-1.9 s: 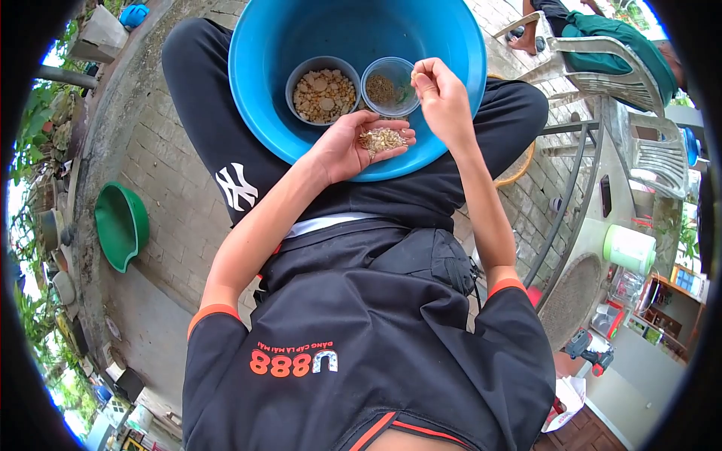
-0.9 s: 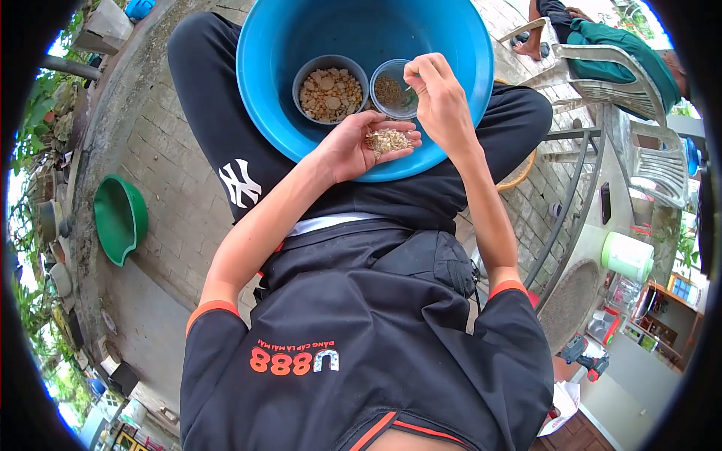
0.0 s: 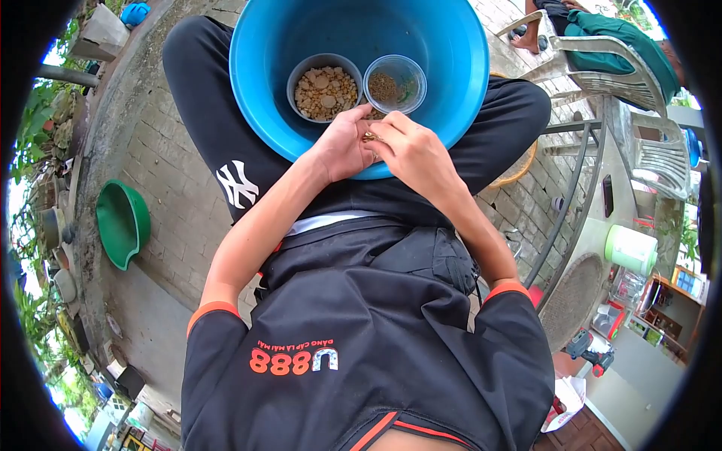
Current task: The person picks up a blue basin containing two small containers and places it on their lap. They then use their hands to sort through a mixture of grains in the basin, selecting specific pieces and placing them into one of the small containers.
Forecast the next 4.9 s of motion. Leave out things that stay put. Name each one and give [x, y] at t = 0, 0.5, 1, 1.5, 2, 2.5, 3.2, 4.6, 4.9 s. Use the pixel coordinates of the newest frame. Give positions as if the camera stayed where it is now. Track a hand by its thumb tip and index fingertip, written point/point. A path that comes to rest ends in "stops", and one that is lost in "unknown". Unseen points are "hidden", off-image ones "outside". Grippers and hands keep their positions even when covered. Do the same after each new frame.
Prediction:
handful of mixed grains: [369, 136] [376, 137] [384, 138] [382, 139] [382, 140] [385, 138] hidden [376, 138] [378, 140]
right hand: [375, 146]/[374, 133] [374, 137]/[373, 126] [414, 117]/[401, 116] [416, 121]/[400, 123] [406, 125]/[397, 127] [416, 83]/[413, 81] [371, 140]/[373, 131] [394, 149]/[392, 141] [400, 140]/[395, 133]

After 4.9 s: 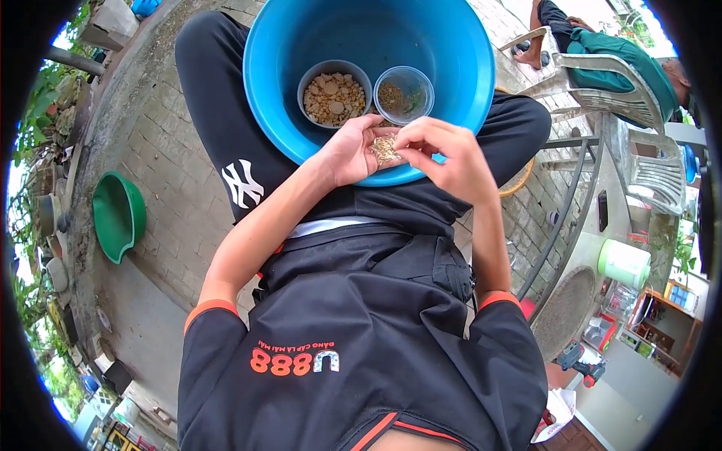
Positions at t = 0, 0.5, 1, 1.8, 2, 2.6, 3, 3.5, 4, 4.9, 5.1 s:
right hand: [408, 149]/[404, 143] [395, 153]/[390, 140] [392, 154]/[394, 147] [395, 155]/[394, 149] [401, 154]/[391, 140] [392, 141]/[390, 136] [370, 109]/[361, 97] [393, 149]/[390, 139] [402, 142]/[401, 136] [389, 146]/[388, 141] [397, 141]/[396, 134]

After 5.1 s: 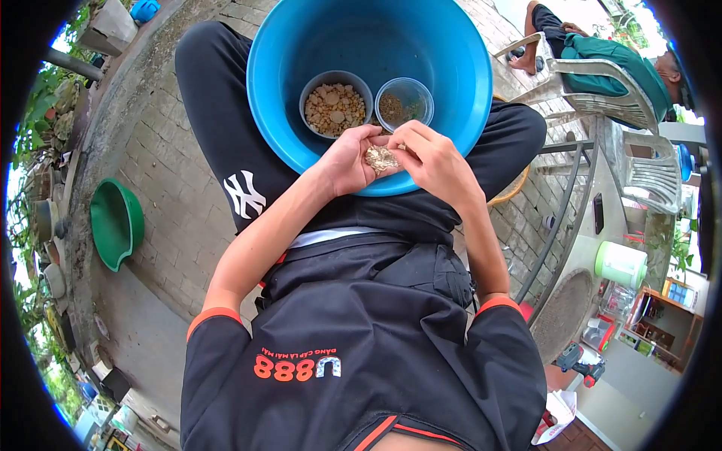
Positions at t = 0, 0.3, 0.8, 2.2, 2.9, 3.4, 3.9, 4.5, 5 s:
right hand: [397, 151]/[396, 145] [384, 119]/[382, 109] [396, 157]/[396, 148] [425, 101]/[426, 97] [402, 156]/[402, 149] [413, 145]/[405, 142] [404, 154]/[403, 146] [405, 160]/[409, 155] [408, 160]/[411, 159]

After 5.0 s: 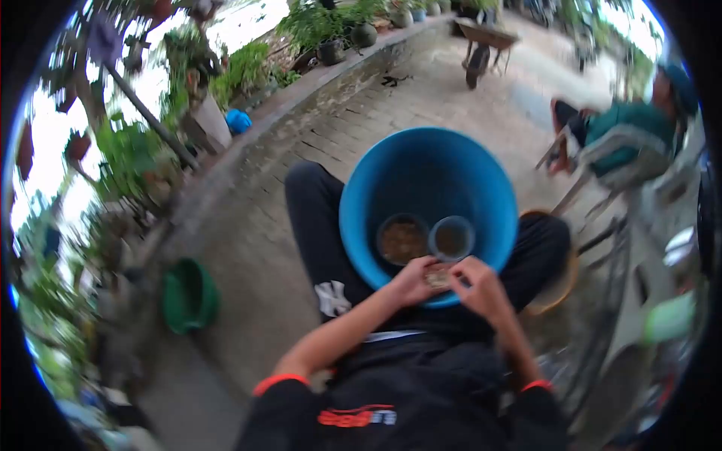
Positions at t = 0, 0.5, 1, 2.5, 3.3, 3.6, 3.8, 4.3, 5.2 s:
right hand: [453, 277]/[456, 276] [465, 248]/[465, 244] [459, 276]/[463, 267] [456, 259]/[453, 257] [450, 276]/[450, 272] [454, 273]/[455, 272] [464, 266]/[461, 267] [468, 246]/[471, 242] [464, 263]/[458, 262]

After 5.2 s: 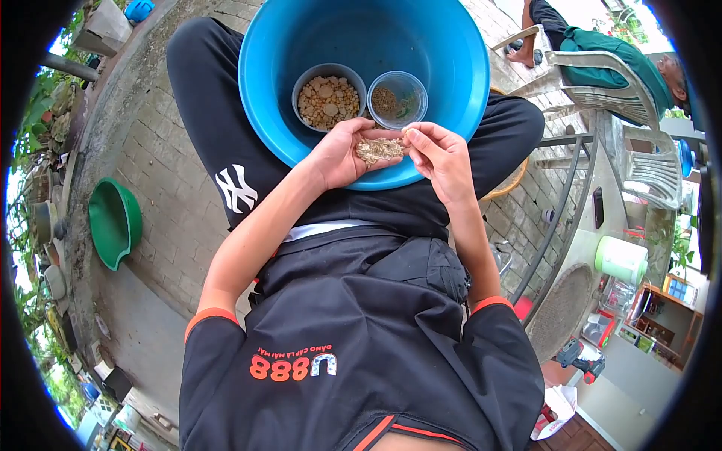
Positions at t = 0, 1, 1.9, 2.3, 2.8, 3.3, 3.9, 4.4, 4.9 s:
right hand: [413, 132]/[404, 130] [400, 141]/[397, 139] [401, 128]/[401, 118] [386, 151]/[385, 143] [411, 133]/[403, 128] [400, 140]/[396, 138] [401, 145]/[395, 139] [415, 134]/[407, 129] [427, 100]/[423, 94]

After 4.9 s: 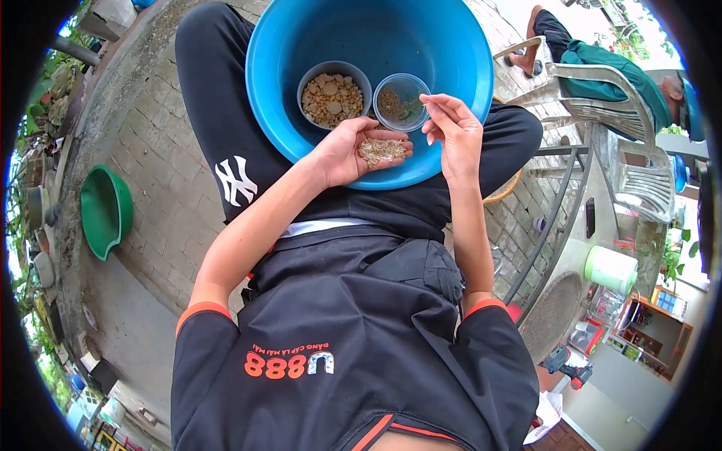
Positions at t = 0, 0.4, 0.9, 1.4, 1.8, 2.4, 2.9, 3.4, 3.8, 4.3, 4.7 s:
right hand: [433, 104]/[429, 97] [431, 105]/[430, 96] [422, 136]/[423, 128] [411, 163]/[408, 152] [416, 164]/[407, 153] [410, 160]/[408, 150] [411, 157]/[409, 149] [440, 135]/[435, 130] [413, 131]/[414, 124] [398, 156]/[396, 149] [401, 145]/[400, 141]

